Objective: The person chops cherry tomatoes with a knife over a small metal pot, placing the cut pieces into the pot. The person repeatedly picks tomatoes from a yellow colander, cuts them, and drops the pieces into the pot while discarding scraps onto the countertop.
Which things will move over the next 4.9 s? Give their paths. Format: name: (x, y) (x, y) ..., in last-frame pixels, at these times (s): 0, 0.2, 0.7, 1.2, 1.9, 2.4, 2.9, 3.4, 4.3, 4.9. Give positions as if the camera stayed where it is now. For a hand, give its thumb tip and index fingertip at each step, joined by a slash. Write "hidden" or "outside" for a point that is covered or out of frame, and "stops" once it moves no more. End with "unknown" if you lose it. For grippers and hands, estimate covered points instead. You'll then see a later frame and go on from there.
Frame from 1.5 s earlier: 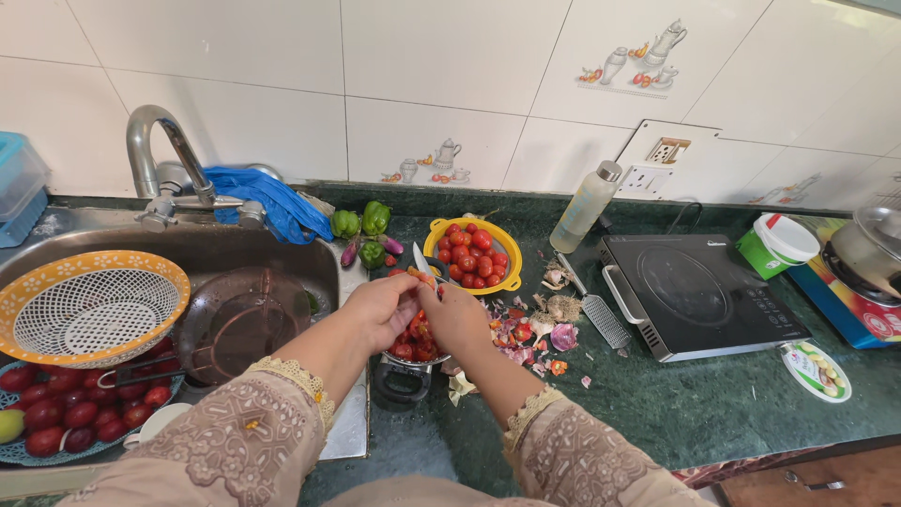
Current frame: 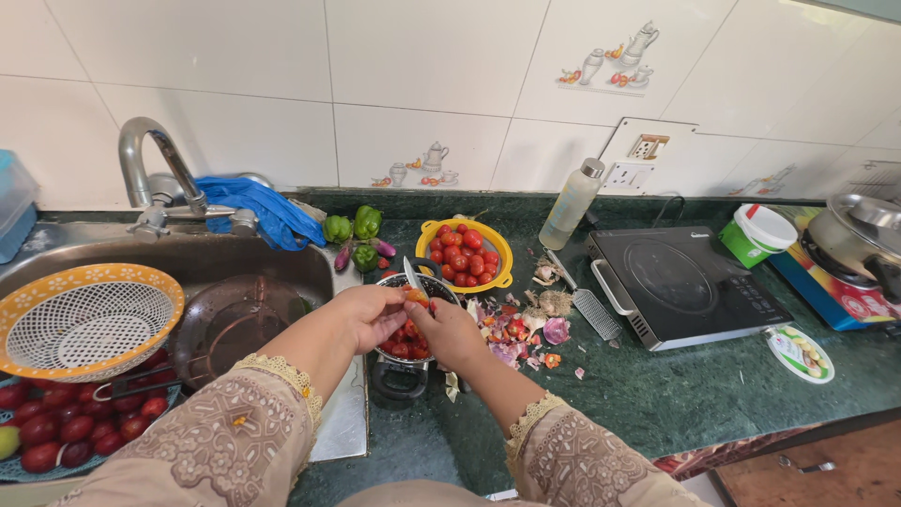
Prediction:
black-handled kitchen knife: (424, 299) (410, 313) (413, 297) (425, 303) (481, 262) (459, 263) (427, 264) (438, 263) (439, 282) (443, 283)
small red tomato: (415, 297) (406, 302) (412, 293) (387, 295) hidden hidden hidden hidden hidden hidden
small red tomato: hidden hidden hidden hidden hidden hidden (409, 270) (414, 257) (399, 254) (405, 254)
left hand: (406, 294)/(407, 291) (399, 286)/(397, 283) (401, 295)/(403, 292) (389, 297)/(387, 281) (411, 286)/(413, 277) (409, 276)/(409, 272) (397, 246)/(408, 276) (418, 257)/(415, 244) (395, 239)/(414, 247) (407, 242)/(423, 249)
right hand: (406, 303)/(420, 323) (399, 304)/(407, 333) (397, 299)/(414, 320) (419, 322)/(433, 323) (479, 274)/(480, 266) (459, 272)/(460, 259) (406, 275)/(418, 269) (438, 275)/(437, 281) (437, 276)/(447, 299) (436, 274)/(440, 299)

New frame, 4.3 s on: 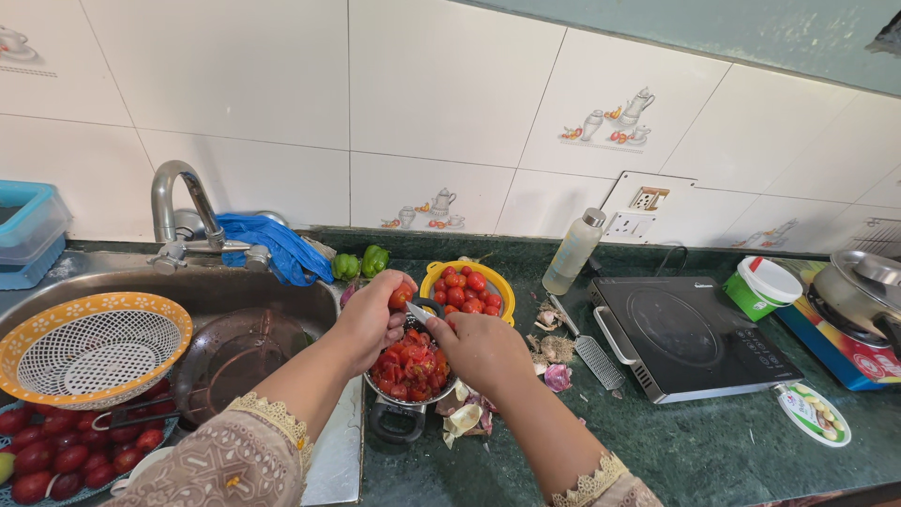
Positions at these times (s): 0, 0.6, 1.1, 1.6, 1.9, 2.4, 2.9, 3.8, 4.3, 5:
black-handled kitchen knife: (439, 324) (443, 325) (437, 313) (475, 324) hidden hidden hidden (455, 311) (520, 335) (461, 350)
small red tomato: (401, 294) (407, 295) (410, 282) (416, 297) (418, 290) (418, 290) (425, 279) (432, 294) (413, 311) (414, 323)
left hand: (398, 280)/(417, 288) (410, 284)/(425, 291) (404, 256)/(424, 289) (409, 271)/(421, 308) (406, 262)/(423, 287) (402, 270)/(417, 287) (414, 269)/(424, 270) (432, 287)/(421, 281) (412, 305)/(410, 302) (417, 317)/(416, 317)
right hand: (436, 318)/(446, 342) (437, 316)/(440, 341) (438, 303)/(447, 342) (426, 306)/(456, 332) (422, 300)/(439, 341) (422, 302)/(443, 335) (434, 290)/(440, 336) (450, 305)/(443, 336) (501, 351)/(514, 362) (458, 331)/(445, 339)

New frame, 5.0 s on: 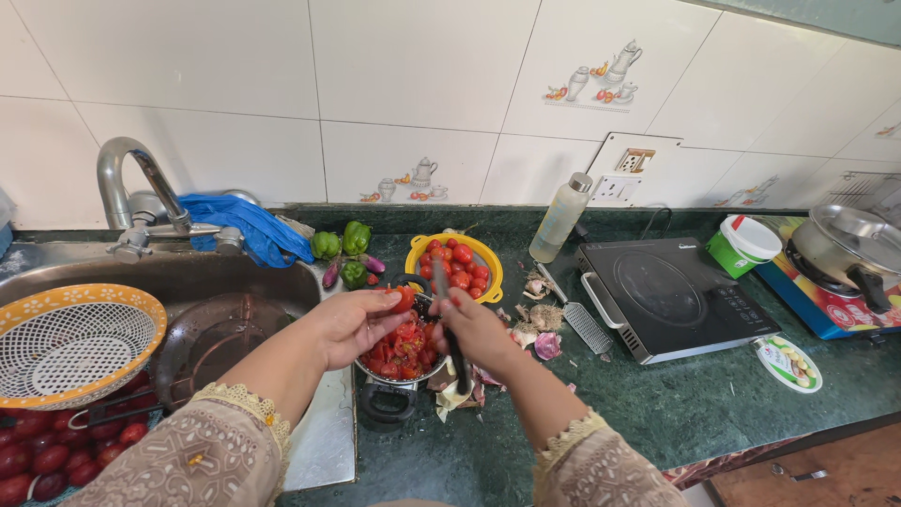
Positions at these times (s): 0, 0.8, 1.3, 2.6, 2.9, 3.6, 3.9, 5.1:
black-handled kitchen knife: (449, 324) (421, 355) (402, 321) (488, 281) (475, 281) (467, 267) (452, 269) (425, 343)
small red tomato: (400, 299) (371, 304) (394, 313) hidden hidden hidden hidden hidden
small red tomato: hidden hidden hidden hidden hidden (436, 274) (441, 275) (404, 318)
left hand: (402, 293)/(401, 293) (378, 298)/(369, 295) (386, 316)/(384, 311) (399, 298)/(401, 294) (404, 307)/(406, 305) (425, 261)/(437, 284) (428, 265)/(438, 281) (407, 300)/(411, 315)
right hand: (445, 305)/(432, 313) (403, 308)/(415, 348) (379, 310)/(393, 330) (474, 294)/(481, 289) (459, 294)/(461, 273) (439, 288)/(444, 273) (422, 296)/(448, 292) (416, 306)/(419, 342)

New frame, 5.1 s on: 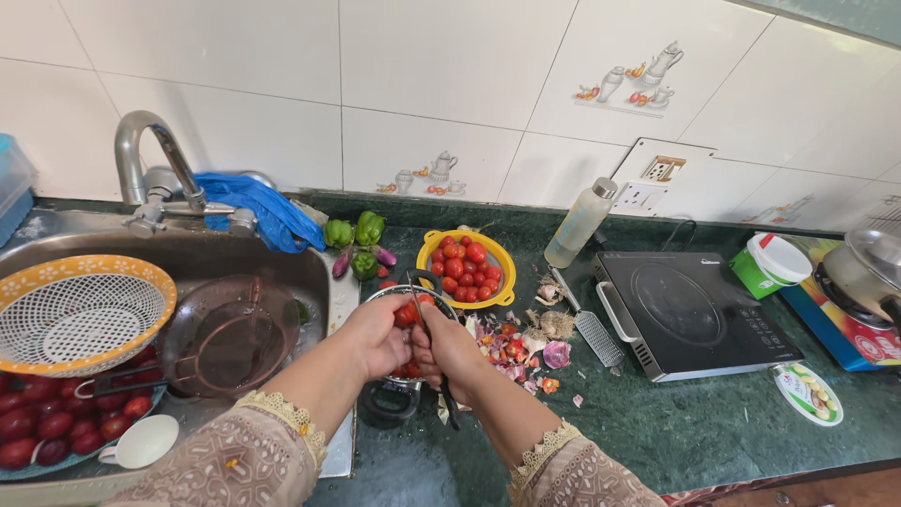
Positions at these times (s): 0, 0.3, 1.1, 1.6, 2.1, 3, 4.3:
black-handled kitchen knife: (429, 342) (452, 321) (439, 302) (453, 321) (458, 314) (454, 315) (435, 297)
small red tomato: (410, 313) (406, 305) (387, 306) (394, 306) (402, 307) (386, 301) (413, 286)
left hand: (414, 295)/(417, 311) (412, 291)/(411, 285) (412, 294)/(412, 289) (410, 289)/(410, 286) (413, 299)/(422, 293) (400, 290)/(397, 291) (418, 284)/(417, 277)
right hand: (423, 303)/(423, 341) (436, 284)/(437, 325) (417, 305)/(441, 318) (434, 317)/(461, 339) (433, 336)/(459, 330) (432, 309)/(450, 328) (418, 293)/(434, 312)

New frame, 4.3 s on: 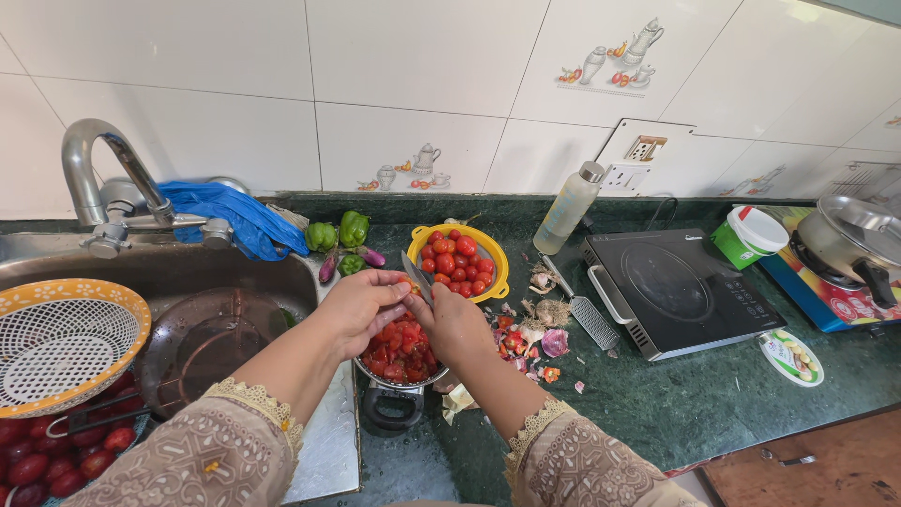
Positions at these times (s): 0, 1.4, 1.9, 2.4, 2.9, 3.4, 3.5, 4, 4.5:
black-handled kitchen knife: (429, 297) (432, 346) (438, 352) (511, 317) (470, 309) (421, 316) (416, 318) (420, 314) (398, 315)
small red tomato: (404, 287) (407, 300) (407, 303) (386, 302) (407, 308) stops
left hand: (410, 285)/(408, 276) (408, 308)/(406, 299) (401, 307)/(398, 301) (379, 299)/(376, 294) (402, 305)/(400, 297) (400, 304)/(400, 295) (396, 304)/(394, 295) (386, 294)/(385, 289) (390, 305)/(392, 296)
right hand: (411, 295)/(429, 312) (412, 305)/(421, 353) (407, 314)/(411, 355) (496, 335)/(514, 338) (435, 324)/(462, 332) (399, 318)/(415, 333) (401, 317)/(412, 339) (398, 329)/(413, 328) (390, 315)/(413, 346)

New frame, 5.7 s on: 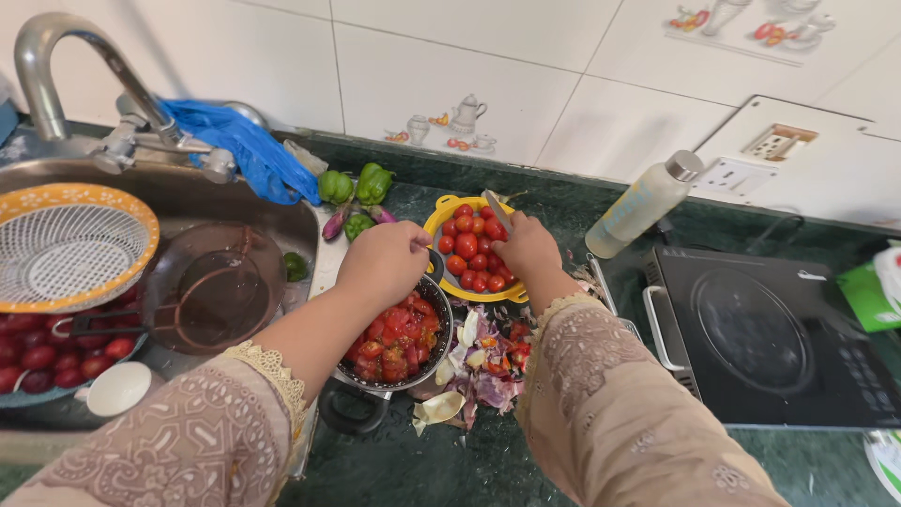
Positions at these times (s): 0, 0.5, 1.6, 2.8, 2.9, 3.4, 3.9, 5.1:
black-handled kitchen knife: (510, 230) (505, 246) (484, 339) hidden hidden hidden (439, 396) (450, 320)
small red tomato: hidden (479, 224) (411, 264) (408, 275) (424, 260) (405, 280) (411, 243) (415, 294)
left hand: (418, 250)/(425, 245) (412, 254)/(417, 270) (410, 231)/(431, 260) (433, 234)/(417, 287) (436, 224)/(430, 267) (428, 240)/(417, 292) (384, 229)/(420, 222) (404, 277)/(415, 281)
right hand: (494, 245)/(510, 221) (493, 235)/(491, 231) (415, 313)/(465, 334) (403, 305)/(446, 317) (409, 286)/(439, 312) (405, 303)/(437, 338) (413, 261)/(414, 327) (405, 321)/(432, 314)

